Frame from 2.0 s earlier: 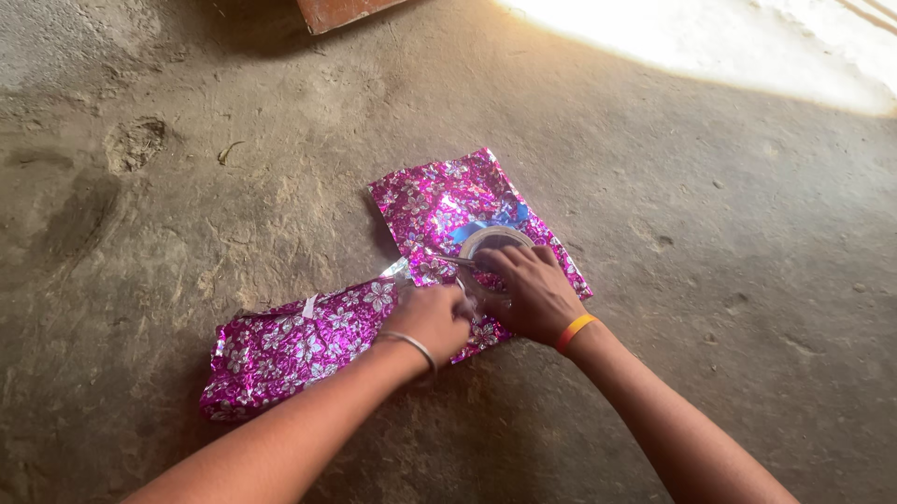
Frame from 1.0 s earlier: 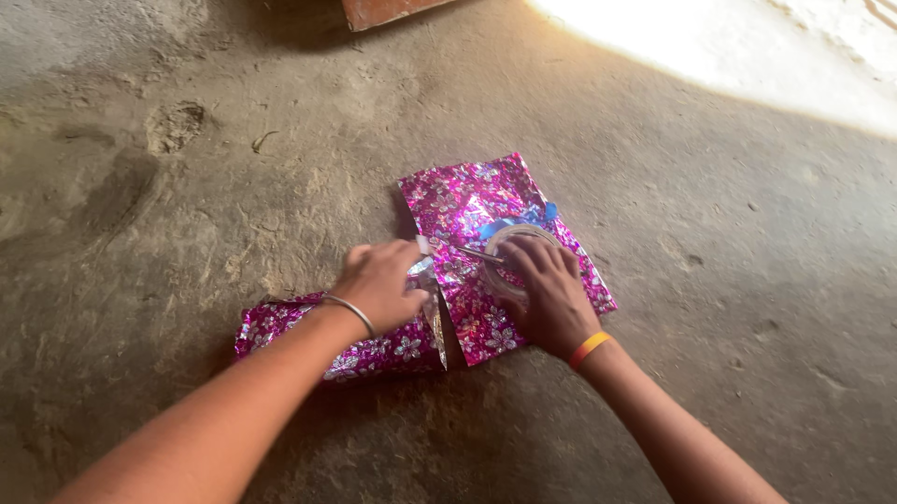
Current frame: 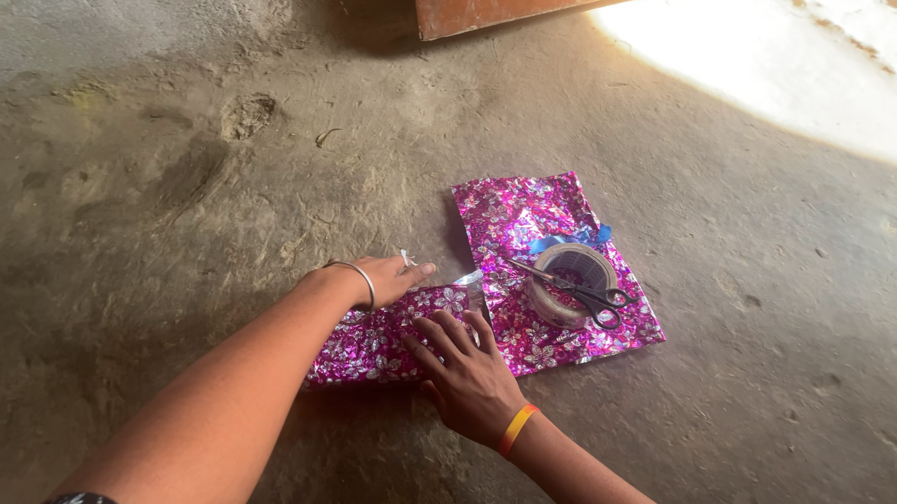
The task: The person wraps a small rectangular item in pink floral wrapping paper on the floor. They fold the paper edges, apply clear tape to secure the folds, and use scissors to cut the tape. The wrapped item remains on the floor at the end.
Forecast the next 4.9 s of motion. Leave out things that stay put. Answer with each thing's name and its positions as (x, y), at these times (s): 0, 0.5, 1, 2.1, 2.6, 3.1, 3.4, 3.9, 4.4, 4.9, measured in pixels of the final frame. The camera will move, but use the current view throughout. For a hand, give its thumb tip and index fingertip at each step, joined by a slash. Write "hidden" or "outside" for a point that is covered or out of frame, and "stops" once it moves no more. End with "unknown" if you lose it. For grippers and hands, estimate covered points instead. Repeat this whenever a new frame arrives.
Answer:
box wrapped in pink floral paper: (390, 336) (372, 362) (365, 402) (359, 428) stops
small bunch of tape strips: (408, 259) (396, 267) (407, 303) (346, 227) (288, 218) (272, 337) (324, 361) (320, 343) (327, 343) (323, 365)
left hand: (431, 269)/(399, 257) (425, 278)/(390, 269) (432, 320)/(403, 307) (350, 291)/(344, 219) (296, 289)/(287, 214) (250, 436)/(271, 328) (287, 443)/(322, 359) (284, 374)/(312, 346) (285, 364)/(318, 347) (282, 373)/(317, 361)
right hand: (424, 388)/(407, 335) (421, 398)/(412, 347) (425, 447)/(415, 395) (353, 330)/(294, 196) (219, 270)/(17, 45) (339, 393)/(263, 322) (410, 383)/(368, 329) (392, 430)/(332, 370) (391, 440)/(334, 373) (390, 440)/(334, 373)

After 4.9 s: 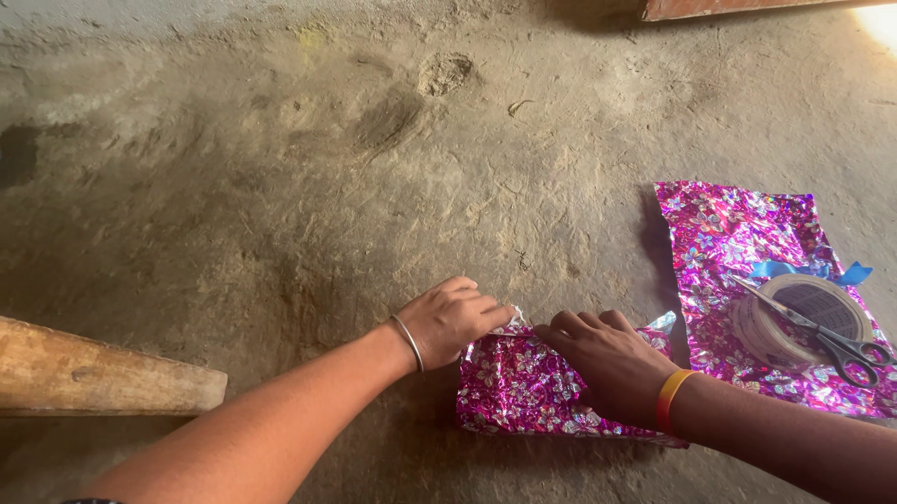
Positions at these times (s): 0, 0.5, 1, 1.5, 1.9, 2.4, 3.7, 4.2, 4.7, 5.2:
box wrapped in pink floral paper: (561, 382) (563, 382) (566, 382) (567, 377) (571, 377) (569, 380) (550, 383) (536, 380) (564, 375) (571, 391)
small bunch of tape strips: (516, 318) (515, 332) (551, 314) (533, 323) (547, 323) (541, 324) (548, 334) (551, 330) (569, 332) hidden
left hand: (478, 315)/(510, 313) (485, 323)/(515, 328) (492, 337)/(549, 304) (482, 359)/(538, 311) (494, 370)/(544, 314) (490, 367)/(542, 310) (514, 434)/(536, 336) (515, 420)/(542, 338) (527, 422)/(567, 330) (566, 388)/(565, 316)
right hand: (574, 408)/(526, 328) (571, 408)/(527, 337) (570, 408)/(530, 335) (571, 404)/(526, 339) (574, 406)/(540, 341) (571, 402)/(533, 340) (607, 434)/(568, 323) (587, 405)/(565, 313) (575, 240)/(542, 79) (561, 301)/(509, 189)

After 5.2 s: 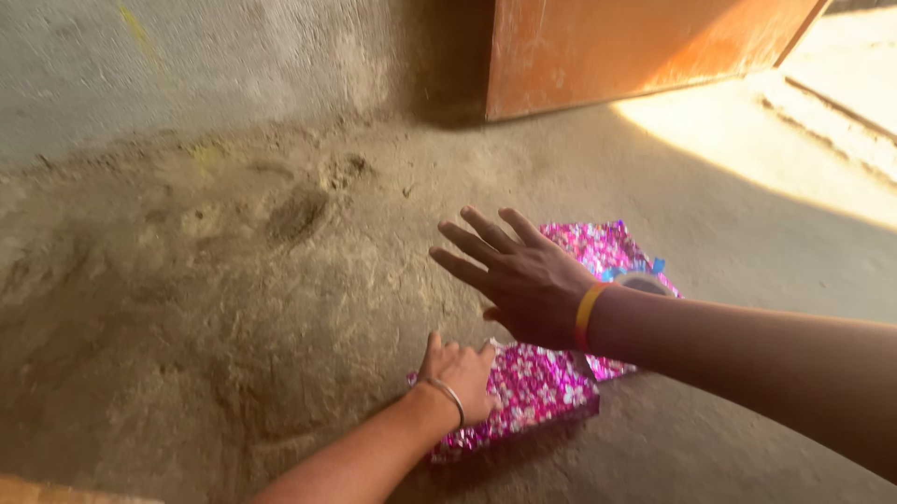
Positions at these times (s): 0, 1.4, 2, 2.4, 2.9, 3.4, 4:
small bunch of tape strips: hidden (454, 221) (408, 184) (388, 216) (418, 272) (436, 294) (399, 348)
left hand: (500, 409)/(482, 351) (442, 286)/(451, 218) (391, 248)/(407, 175) (384, 292)/(387, 206) (410, 345)/(411, 271) (433, 370)/(433, 292) (424, 427)/(401, 336)
right hand: (482, 325)/(426, 250) (521, 319)/(495, 245) (481, 293)/(459, 204) (467, 323)/(458, 246) (454, 354)/(455, 292) (454, 357)/(460, 304) (445, 372)/(452, 321)

